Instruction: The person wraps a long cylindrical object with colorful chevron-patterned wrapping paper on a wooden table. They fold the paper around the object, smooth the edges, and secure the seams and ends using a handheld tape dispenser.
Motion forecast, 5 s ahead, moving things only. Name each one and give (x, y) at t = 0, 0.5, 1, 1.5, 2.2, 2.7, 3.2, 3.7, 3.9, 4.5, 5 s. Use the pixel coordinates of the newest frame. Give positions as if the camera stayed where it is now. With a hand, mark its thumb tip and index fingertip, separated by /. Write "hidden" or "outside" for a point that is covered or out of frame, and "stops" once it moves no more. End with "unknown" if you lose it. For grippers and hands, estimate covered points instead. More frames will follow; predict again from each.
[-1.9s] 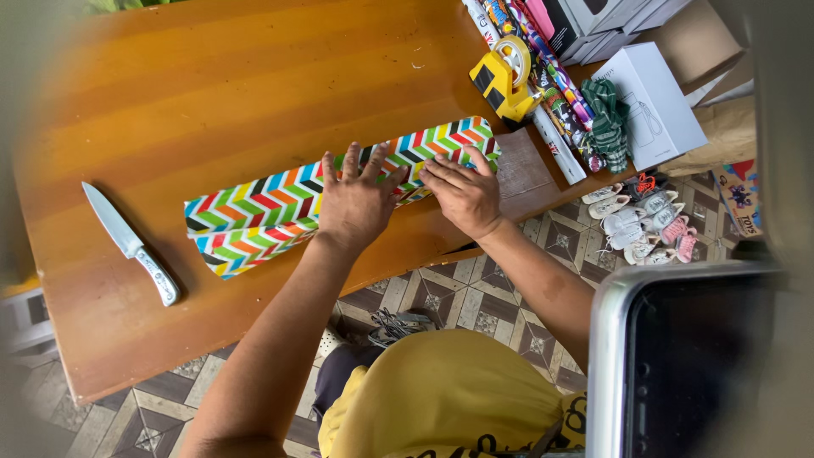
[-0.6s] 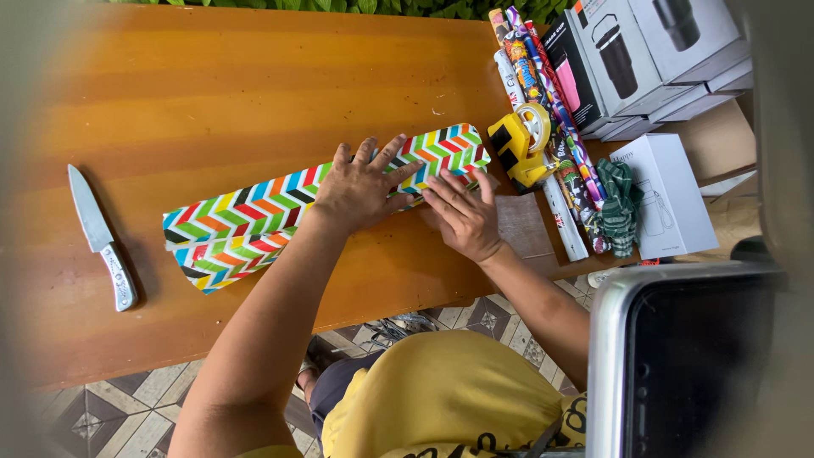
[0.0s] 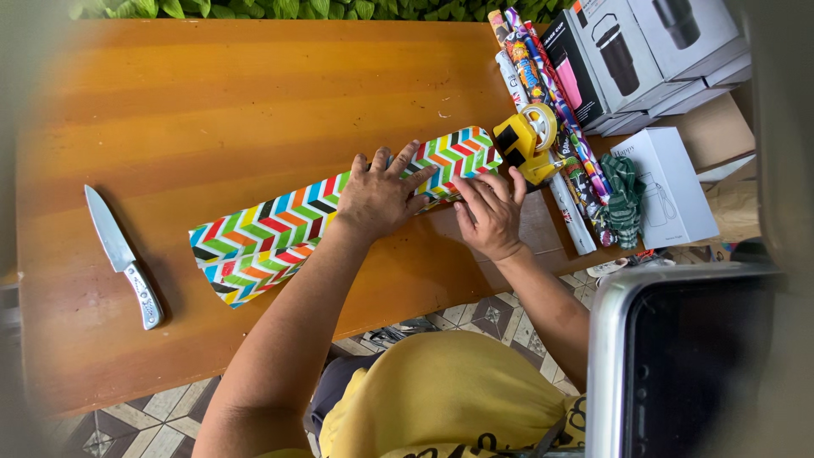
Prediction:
long package in chevron wrapping paper: (343, 211) (343, 209) (336, 205) (332, 206) (329, 206) (330, 208) (361, 214) (335, 202) stops
left hand: (428, 199)/(431, 169) (426, 199)/(431, 167) (431, 196)/(442, 162) (430, 195)/(444, 164) (413, 170)/(416, 139) (408, 170)/(409, 136) (397, 167)/(408, 137) (414, 170)/(415, 130) stops
right hand: (457, 203)/(454, 180) (458, 200)/(453, 178) (452, 199)/(452, 175) (453, 203)/(449, 174) (523, 166)/(559, 135) (445, 179)/(442, 144) (434, 184)/(419, 150) (430, 173)/(424, 136) (433, 170)/(424, 136) (562, 147)/(557, 156) (535, 151)/(531, 157)

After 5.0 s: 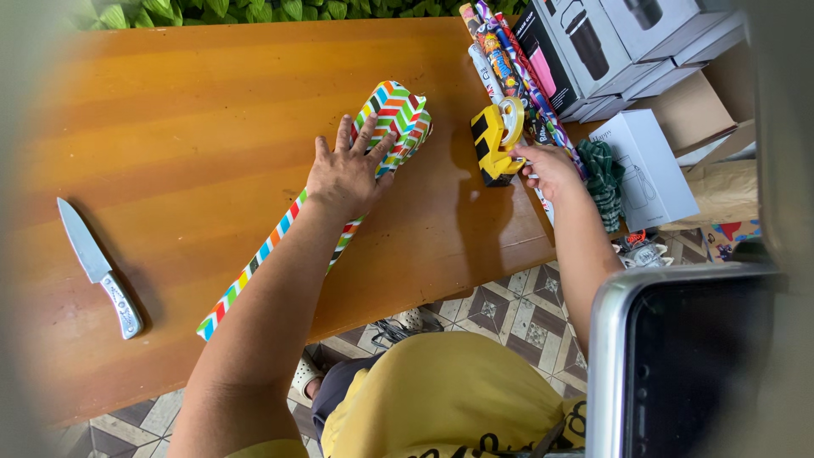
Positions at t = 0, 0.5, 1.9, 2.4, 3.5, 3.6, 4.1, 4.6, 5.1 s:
right hand: (516, 149)/(513, 154) (526, 158)/(522, 165) (474, 196)/(471, 191) (414, 192)/(411, 189) (422, 180)/(423, 181) (430, 175)/(430, 175) (447, 166)/(443, 171) (424, 156)/(421, 163) (419, 152)/(416, 159)

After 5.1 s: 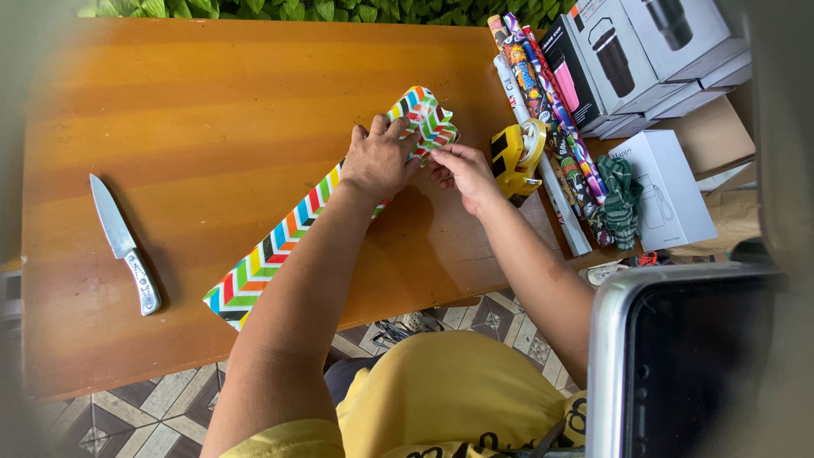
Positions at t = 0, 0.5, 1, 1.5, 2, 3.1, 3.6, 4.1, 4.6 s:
long package in chevron wrapping paper: (331, 206) (332, 206) (332, 207) (333, 207) (333, 205) (334, 207) (333, 207) (343, 184) (343, 163)
left hand: (417, 166)/(413, 136) (419, 165)/(415, 133) (419, 165)/(419, 128) (418, 163)/(412, 138) (414, 165)/(410, 141) (418, 171)/(409, 144) (369, 216)/(362, 187) (355, 220)/(355, 199) (357, 220)/(354, 210)
right hand: (436, 152)/(433, 159) (428, 149)/(426, 159) (423, 149)/(426, 161) (423, 150)/(430, 167) (425, 155)/(425, 170) (423, 160)/(423, 155) (389, 189)/(378, 188) (376, 194)/(364, 190) (369, 192)/(357, 194)

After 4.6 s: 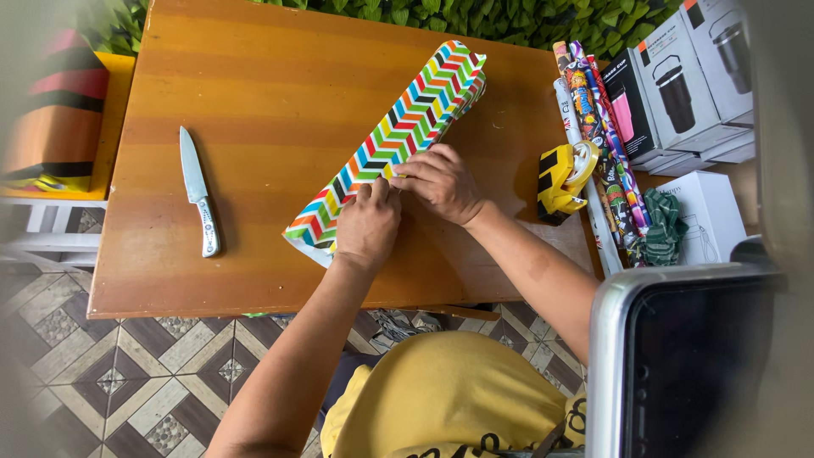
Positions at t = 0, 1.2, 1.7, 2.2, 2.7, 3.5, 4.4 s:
long package in chevron wrapping paper: (388, 150) (404, 146) (422, 134) stops
left hand: (389, 206)/(388, 196) (411, 200)/(408, 190) (440, 189)/(435, 182) (442, 190)/(439, 182) (443, 191)/(438, 183) (439, 190)/(434, 184) (438, 180)/(444, 142)
right hand: (407, 181)/(395, 180) (430, 187)/(423, 181) (590, 190)/(581, 192) (568, 189)/(565, 194) (558, 212)/(553, 217) (540, 224)/(531, 228) (452, 167)/(457, 177)

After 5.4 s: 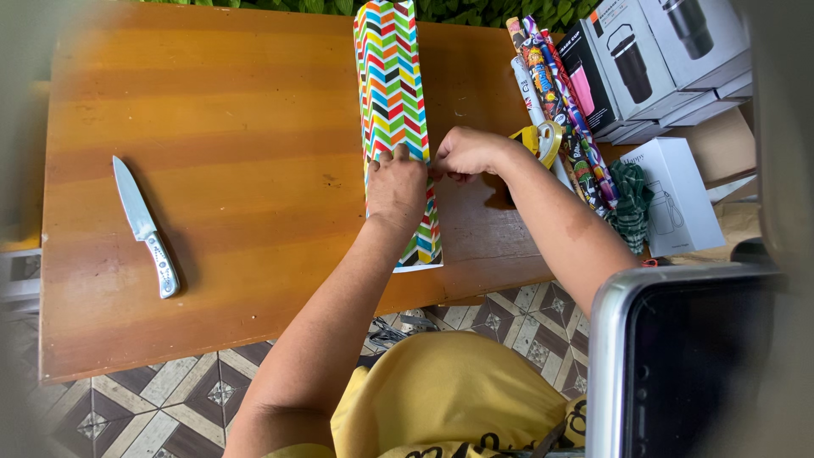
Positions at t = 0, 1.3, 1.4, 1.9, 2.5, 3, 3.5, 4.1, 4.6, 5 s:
long package in chevron wrapping paper: (397, 131) (397, 133) (397, 133) (397, 131) (396, 129) (395, 133) (386, 143) (375, 143) (374, 118) (380, 118)
left hand: (413, 193)/(410, 176) (418, 185)/(413, 179) (418, 185)/(414, 178) (416, 186)/(422, 168) (415, 188)/(420, 167) (406, 196)/(375, 154) (401, 210)/(360, 180) (421, 276)/(402, 216) (385, 241)/(358, 195) (388, 241)/(365, 194)
right hand: (432, 173)/(441, 178) (431, 172)/(432, 183) (430, 172)/(432, 183) (427, 171)/(430, 181) (424, 176)/(422, 179) (420, 184)/(429, 160) (437, 212)/(429, 183) (435, 263)/(460, 211) (425, 227)/(444, 203) (419, 265)/(406, 241)

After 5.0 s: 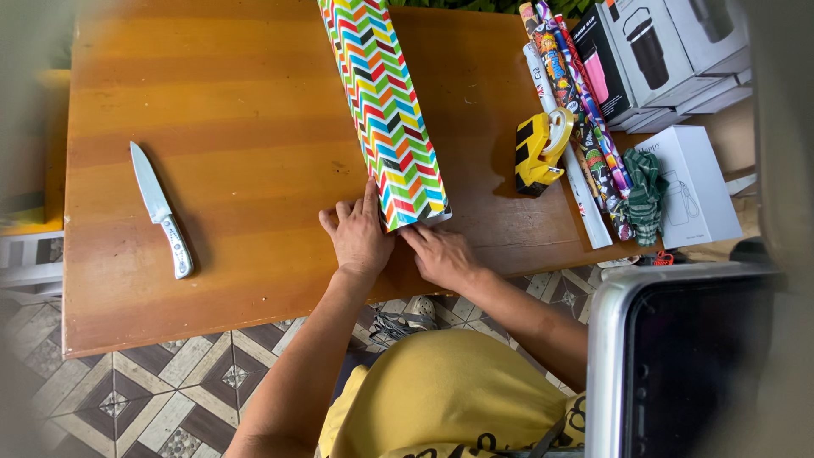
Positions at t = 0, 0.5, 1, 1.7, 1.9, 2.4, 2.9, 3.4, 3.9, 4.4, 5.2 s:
long package in chevron wrapping paper: (383, 104) (373, 103) (367, 98) (375, 97) (373, 96) (380, 101) (367, 100) stops
left hand: (389, 229)/(367, 181) (385, 229)/(398, 177) (399, 211)/(401, 188) (380, 177)/(374, 123) (379, 177)/(354, 119) (401, 175)/(387, 114) (395, 183)/(405, 138) (390, 180)/(400, 128) (394, 174)/(399, 132) (401, 171)/(403, 150) (378, 169)/(346, 140)
right hand: (420, 254)/(407, 230) (459, 228)/(474, 199) (408, 226)/(402, 192) (409, 159)/(420, 148) (408, 162)/(423, 153) (395, 257)/(384, 231) (402, 248)/(421, 209) (416, 204)/(407, 189) (420, 177)/(428, 170) (415, 195)/(422, 171) (406, 160)/(421, 169)

